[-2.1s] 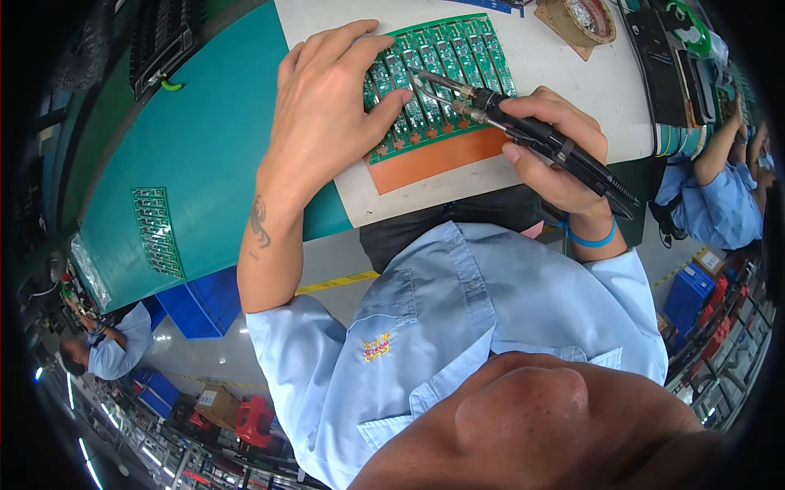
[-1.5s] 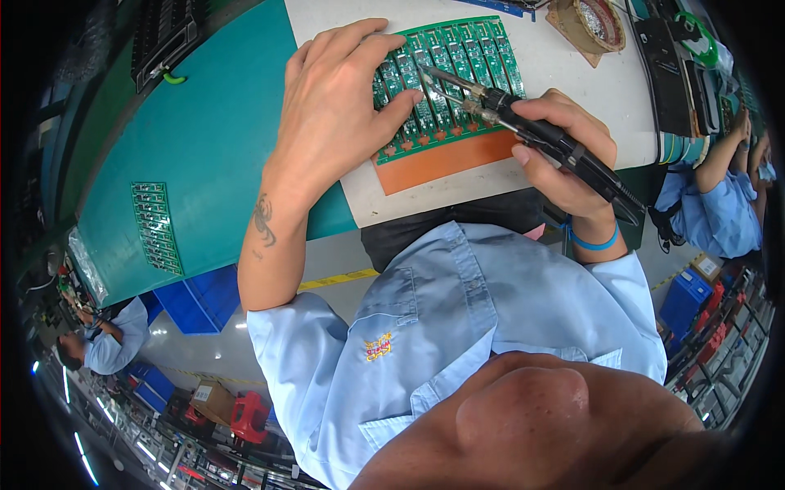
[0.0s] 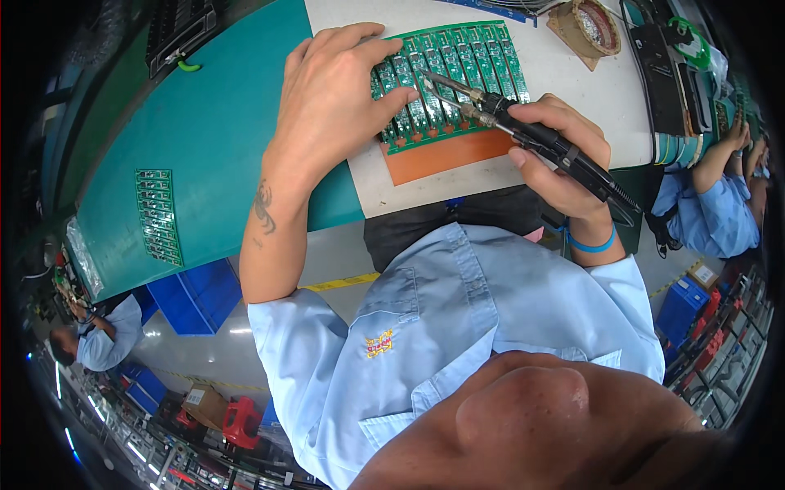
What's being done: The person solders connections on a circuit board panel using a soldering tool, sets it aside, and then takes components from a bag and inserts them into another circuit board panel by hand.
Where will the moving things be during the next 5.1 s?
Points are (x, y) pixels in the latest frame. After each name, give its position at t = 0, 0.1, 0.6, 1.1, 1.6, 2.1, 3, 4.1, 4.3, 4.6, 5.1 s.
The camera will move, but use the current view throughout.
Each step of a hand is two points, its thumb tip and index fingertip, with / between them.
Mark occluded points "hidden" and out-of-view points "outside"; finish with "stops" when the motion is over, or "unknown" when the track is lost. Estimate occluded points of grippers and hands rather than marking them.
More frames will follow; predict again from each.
black soldering iron with solder feeder: (537, 136) (542, 139) (518, 135) (507, 129) (610, 127) (567, 141) (494, 132) (613, 118) (610, 119) (611, 121) (605, 117)
green circuit board panel: (446, 85) (447, 84) (442, 84) (441, 84) (443, 81) (444, 82) (442, 85) (436, 72) (424, 70) (434, 72) (439, 78)
orange backing plate: (449, 109) (450, 109) (445, 109) (444, 109) (448, 107) (447, 107) (447, 108) (440, 97) (428, 95) (436, 98) (442, 104)
left hand: (398, 91)/(392, 49) (397, 89)/(391, 47) (387, 91)/(384, 45) (382, 95)/(379, 51) (377, 92)/(372, 49) (383, 96)/(376, 49) (375, 100)/(370, 57) (379, 125)/(343, 99) (379, 129)/(344, 115) (400, 129)/(364, 106) (524, 165)/(513, 122)
right hand: (515, 159)/(509, 112) (518, 162)/(511, 116) (501, 158)/(490, 113) (494, 151)/(481, 107) (571, 133)/(590, 95) (547, 157)/(559, 109) (477, 154)/(463, 110) (593, 106)/(612, 84) (588, 106)/(606, 84) stops

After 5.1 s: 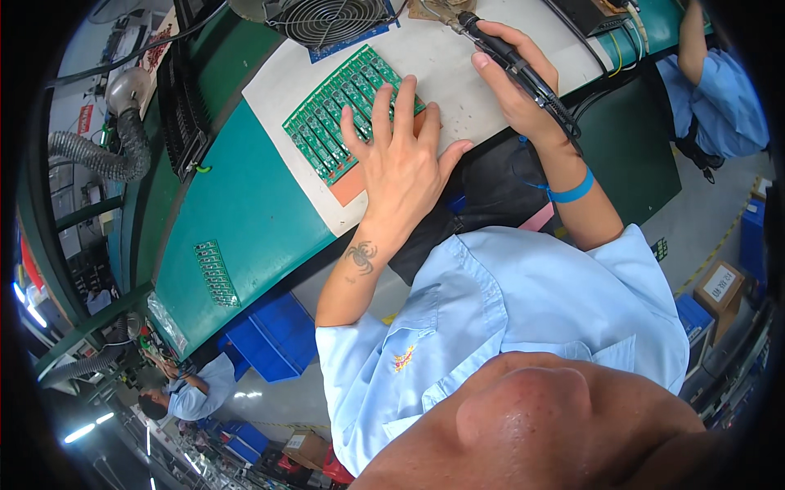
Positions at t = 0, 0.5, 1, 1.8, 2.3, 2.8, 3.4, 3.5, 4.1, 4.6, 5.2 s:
black soldering iron with solder feeder: (505, 56) (522, 92) (509, 107) (526, 88) (528, 31) (513, 99) (509, 96) (516, 83) (531, 39) (527, 33) (527, 34)
orange backing plate: (362, 130) (355, 123) (354, 126) (356, 126) (355, 125) (354, 127) (354, 126) (355, 126) (356, 120) (354, 125) (347, 121)
left hand: (464, 144)/(430, 112) (415, 144)/(396, 106) (392, 104)/(401, 68) (393, 103)/(399, 66) (396, 102)/(399, 68) (395, 99)/(398, 66) (394, 99)/(400, 66) (394, 100)/(399, 67) (420, 128)/(369, 73) (419, 160)/(319, 135) (389, 179)/(302, 157)
right hand: (477, 59)/(479, 26) (501, 102)/(495, 68) (498, 128)/(481, 89) (506, 105)/(495, 65) (491, 41)/(498, 5) (496, 117)/(483, 82) (495, 113)/(481, 79) (499, 102)/(486, 65) (497, 53)/(499, 17) (498, 46)/(500, 11) (497, 44)/(501, 8)

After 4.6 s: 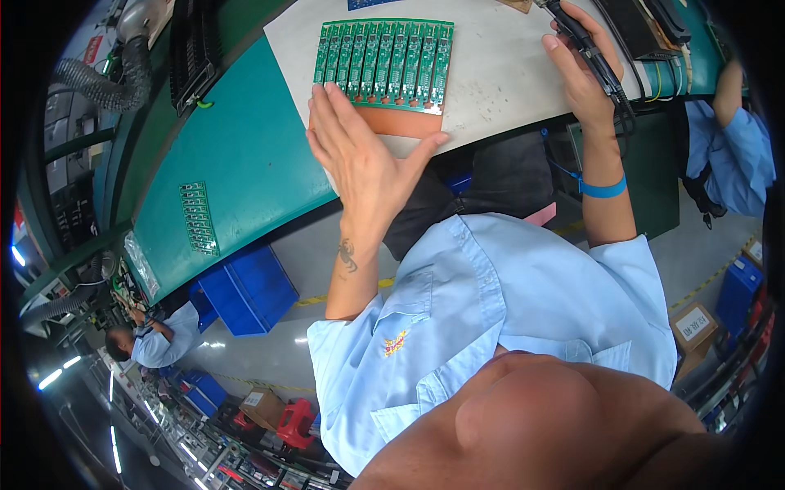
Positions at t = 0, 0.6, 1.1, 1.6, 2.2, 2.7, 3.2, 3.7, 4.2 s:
black soldering iron with solder feeder: (577, 37) (577, 38) (581, 40) (555, 122) (520, 150) (514, 150) (526, 144) (512, 152) (575, 71)
orange backing plate: (379, 83) (370, 79) stops
left hand: (438, 134)/(339, 87) (401, 146)/(314, 108) (381, 148)/(314, 101) (317, 132)/(277, 99) (324, 47)/(311, 23) (336, 54)/(324, 30) (337, 56)/(327, 30) (338, 54)/(329, 30) (336, 46)/(327, 22)
right hand: (545, 41)/(555, 9) (545, 38)/(557, 6) (547, 41)/(557, 11) (536, 142)/(535, 100) (509, 174)/(493, 132) (502, 175)/(486, 133) (508, 172)/(494, 127) (499, 177)/(483, 133) (543, 76)/(550, 37)

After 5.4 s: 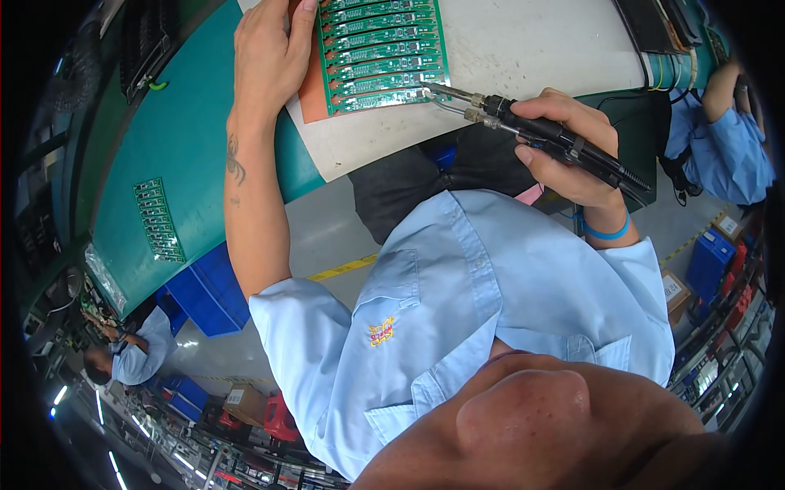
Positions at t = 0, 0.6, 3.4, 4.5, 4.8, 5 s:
black soldering iron with solder feeder: (541, 131) (596, 28) (537, 102) (557, 85) (542, 86) (539, 86)
right hand: (525, 157)/(512, 111) (551, 31)/outside (517, 123)/(506, 77) (538, 112)/(533, 57) (525, 112)/(514, 62) (522, 109)/(511, 62)

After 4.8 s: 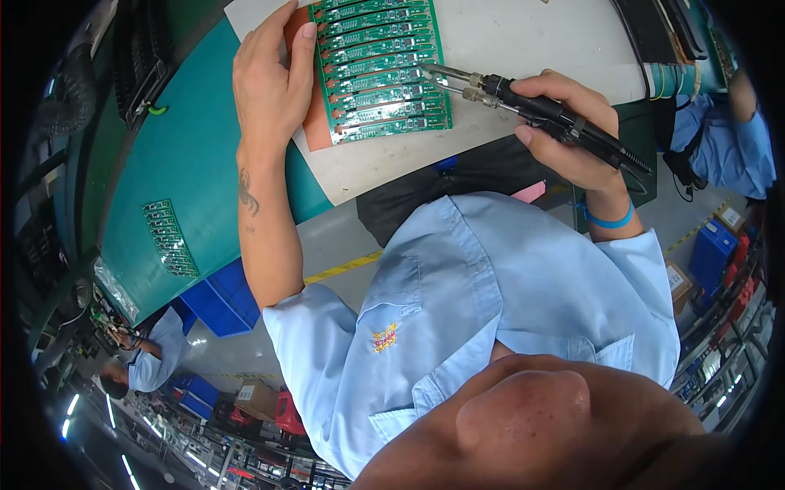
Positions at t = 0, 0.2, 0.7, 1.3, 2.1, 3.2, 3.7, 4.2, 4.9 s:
black soldering iron with solder feeder: (540, 111) (536, 112) (534, 112) (534, 100) (598, 57) (532, 94) (535, 79) (530, 77) (561, 84)
left hand: (312, 27)/(299, 6) (310, 28)/(296, 8) (312, 33)/(297, 9) (315, 35)/(302, 13) (316, 37)/(306, 12) (326, 38)/(315, 9) (328, 38)/(319, 8) stops
right hand: (522, 136)/(512, 89) (519, 134)/(508, 89) (518, 136)/(507, 91) (517, 124)/(506, 79) (548, 67)/(560, 20) (515, 115)/(504, 69) (516, 102)/(508, 56) (514, 100)/(507, 52) (542, 96)/(545, 47)

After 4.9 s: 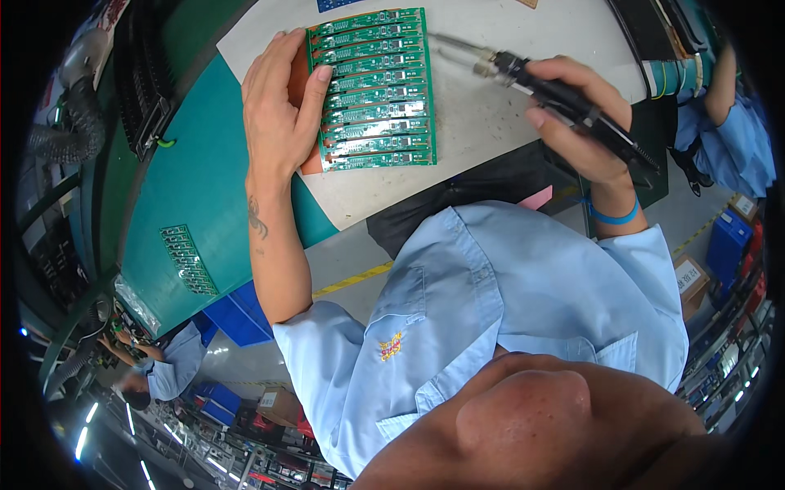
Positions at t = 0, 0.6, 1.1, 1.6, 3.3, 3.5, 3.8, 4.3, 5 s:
black soldering iron with solder feeder: (554, 97) (536, 109) (529, 104) (533, 93) (530, 85) (531, 85) (559, 75) (547, 75) (532, 78)
right hand: (537, 110)/(535, 60) (521, 133)/(510, 86) (514, 129)/(498, 86) (517, 124)/(504, 77) (510, 108)/(498, 61) (510, 108)/(499, 61) (535, 89)/(535, 42) (525, 97)/(519, 44) (512, 98)/(502, 48)

